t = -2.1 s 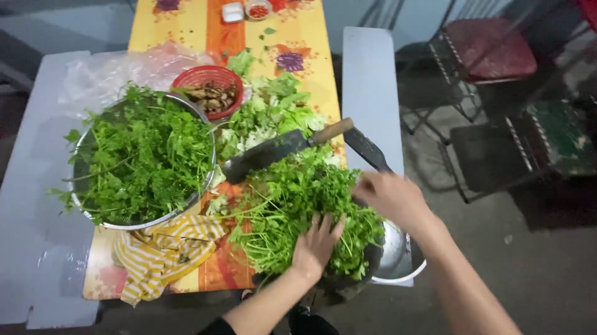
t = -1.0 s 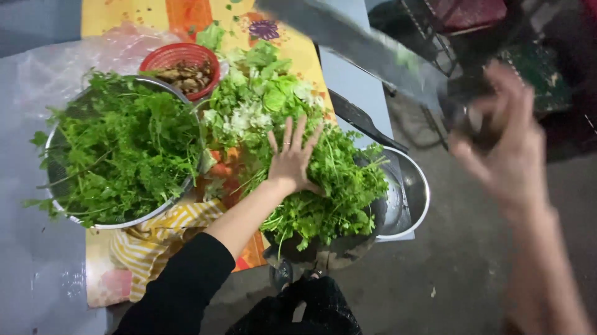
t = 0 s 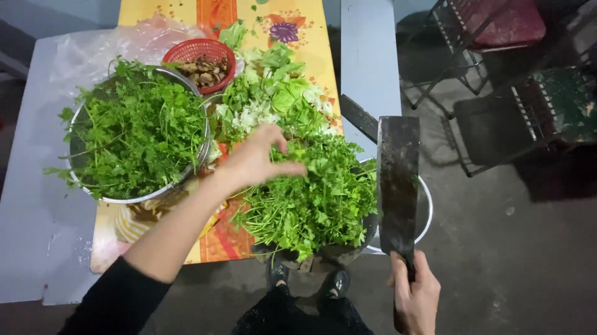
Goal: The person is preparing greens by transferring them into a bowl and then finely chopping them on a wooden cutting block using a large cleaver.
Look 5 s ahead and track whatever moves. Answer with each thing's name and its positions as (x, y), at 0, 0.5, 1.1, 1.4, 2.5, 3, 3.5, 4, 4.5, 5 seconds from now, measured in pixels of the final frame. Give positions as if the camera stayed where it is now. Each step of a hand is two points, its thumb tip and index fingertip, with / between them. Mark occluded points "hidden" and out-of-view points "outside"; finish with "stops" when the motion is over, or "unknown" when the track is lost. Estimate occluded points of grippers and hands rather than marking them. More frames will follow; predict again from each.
large cleaver with wooden handle: (398, 207) (385, 235) (342, 226) (335, 234) (319, 204) (294, 125) (260, 88) (259, 93) stops
bunch of leafy green herbs: (308, 197) (304, 194) (313, 203) (313, 200) (313, 193) (301, 216) (298, 201) (293, 185) (310, 213) (303, 202)
left hand: (308, 171)/(287, 157) (300, 162)/(274, 149) (316, 245)/(304, 192) (298, 233)/(292, 188) (301, 230)/(291, 193) (306, 248)/(272, 185) (220, 128)/(230, 120) (275, 218)/(266, 151) (321, 251)/(289, 191) (313, 246)/(290, 190)
right hand: (397, 259)/(395, 272) (378, 288)/(374, 295) (361, 284)/(362, 273) (355, 281)/(365, 281) (338, 244)/(344, 227) (324, 167)/(334, 156) (281, 112)/(279, 96) (355, 146)/(338, 121) (365, 264)/(341, 222) (342, 208)/(293, 181)

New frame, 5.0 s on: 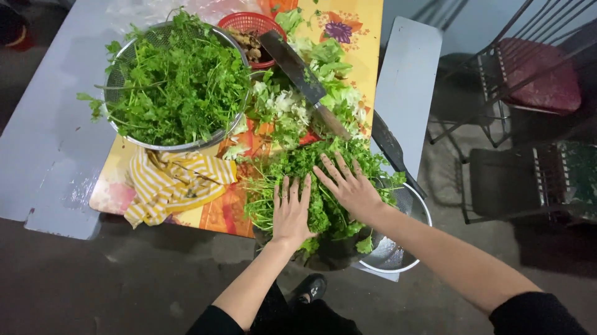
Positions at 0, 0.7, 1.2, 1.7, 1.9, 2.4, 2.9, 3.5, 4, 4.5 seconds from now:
bunch of leafy green herbs: (317, 194) (310, 183) (316, 187) (337, 191) (340, 188) (274, 182) (303, 203) (301, 202) (294, 203) (304, 204)
left hand: (315, 237)/(310, 179) (291, 197)/(293, 170) (286, 212)/(297, 171) (282, 161)/(303, 169) (294, 169)/(296, 162) (232, 150)/(255, 177) (319, 241)/(327, 172) (322, 229)/(332, 181) (326, 219)/(332, 185) (314, 221)/(337, 196)
right hand: (352, 209)/(315, 170) (345, 193)/(325, 172) (348, 197)/(314, 173) (363, 204)/(344, 168) (370, 207)/(362, 171) (304, 209)/(322, 180) (324, 220)/(350, 187) (342, 171)/(343, 169) (278, 137)/(289, 139) (340, 181)/(337, 180)

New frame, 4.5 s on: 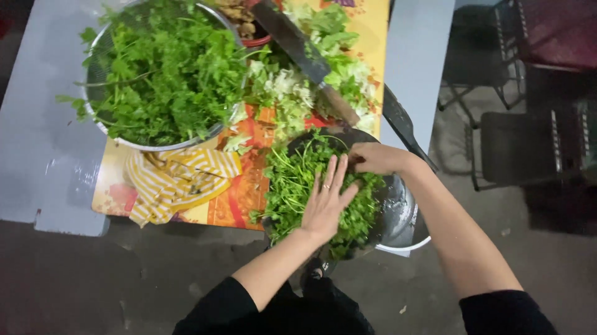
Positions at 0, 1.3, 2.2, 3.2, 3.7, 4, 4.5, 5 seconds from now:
large cleaver with wooden handle: (304, 58) (304, 58) (304, 58) (354, 82) (405, 181) (384, 218) (376, 207) (369, 195)
bunch of leafy green herbs: (319, 195) (328, 195) (332, 205) (330, 201) (324, 193) (325, 193) (321, 191) (321, 195)
left hand: (331, 212)/(355, 186) (327, 191)/(354, 159) (333, 224)/(365, 167) (337, 217)/(369, 182) (342, 208)/(359, 160) (339, 201)/(360, 159) (347, 215)/(356, 159) (330, 211)/(352, 170)
right hand: (356, 169)/(352, 166) (356, 222)/(366, 224) (389, 142)/(392, 138) (385, 98)/(389, 59) (418, 282)/(431, 244) (401, 297)/(406, 265) (393, 279)/(393, 252) (386, 254)/(387, 234)

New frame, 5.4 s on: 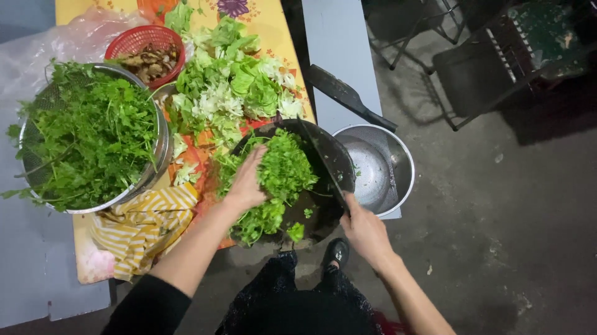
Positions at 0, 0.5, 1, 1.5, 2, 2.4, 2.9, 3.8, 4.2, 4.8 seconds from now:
large cleaver with wooden handle: (326, 172) (346, 174) (336, 191) (325, 189) (376, 185) (343, 192) (331, 206) (331, 196) (325, 193) (322, 189)
bunch of leafy green herbs: (268, 184) (273, 186) (277, 191) (273, 192) (275, 197) (274, 191) stops
left hand: (260, 198)/(264, 150) (299, 205)/(293, 136) (299, 198)/(308, 123) (284, 192)/(306, 143) (299, 219)/(311, 167) (298, 202)/(293, 151) (318, 201)/(292, 149) (303, 197)/(288, 150) (306, 201)/(289, 153) (296, 197)/(281, 150)
right hand: (345, 219)/(344, 200) (353, 234)/(354, 212) (338, 239)/(343, 219) (326, 242)/(330, 220) (372, 243)/(379, 224) (361, 252)/(367, 242) (352, 270)/(363, 251) (346, 267)/(354, 231) (340, 261)/(347, 222) (358, 246)/(351, 222)

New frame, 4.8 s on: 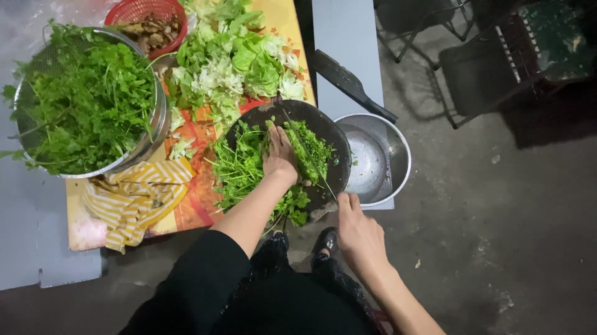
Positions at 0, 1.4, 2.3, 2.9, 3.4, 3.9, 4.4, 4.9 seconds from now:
large cleaver with wooden handle: (315, 167) (309, 186) (336, 147) (331, 154) (310, 186) (305, 189) (296, 158) (302, 184)
left hand: (290, 177)/(278, 129) (302, 188)/(274, 135) (297, 194)/(275, 133) (278, 189)/(272, 136) (293, 193)/(268, 136) (284, 177)/(266, 138) (286, 185)/(267, 140) (285, 180)/(263, 141)
right hand: (347, 226)/(342, 203) (330, 242)/(341, 225) (323, 182)/(333, 183) (313, 188)/(319, 189) (330, 229)/(340, 232) (316, 243)/(337, 226) (315, 198)/(320, 186) (338, 234)/(334, 221)

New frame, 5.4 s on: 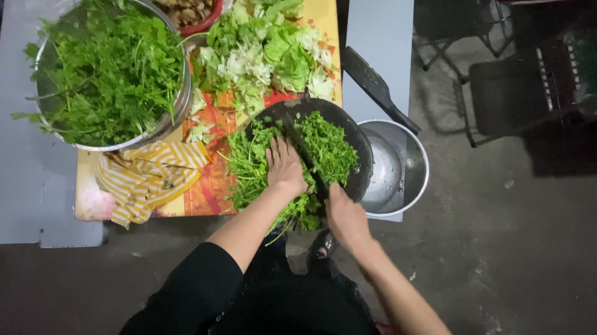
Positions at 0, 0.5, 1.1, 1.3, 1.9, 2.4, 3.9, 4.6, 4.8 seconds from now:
large cleaver with wooden handle: (310, 167) (395, 154) (427, 200) (423, 203) (409, 198) (364, 212) (337, 211) (316, 186) (307, 166)
left hand: (305, 191)/(288, 142) (305, 208)/(296, 134) (352, 212)/(358, 207) (337, 229)/(348, 221) (340, 236)/(338, 225) (276, 163)/(270, 134) (308, 208)/(287, 150) (287, 190)/(283, 145) (299, 197)/(282, 145)
right hand: (334, 206)/(335, 191) (394, 204)/(409, 214) (422, 242)/(433, 248) (418, 246)/(432, 254) (407, 241)/(418, 246) (366, 254)/(374, 248) (355, 267)/(363, 269) (325, 242)/(339, 234) (329, 214)/(327, 201)

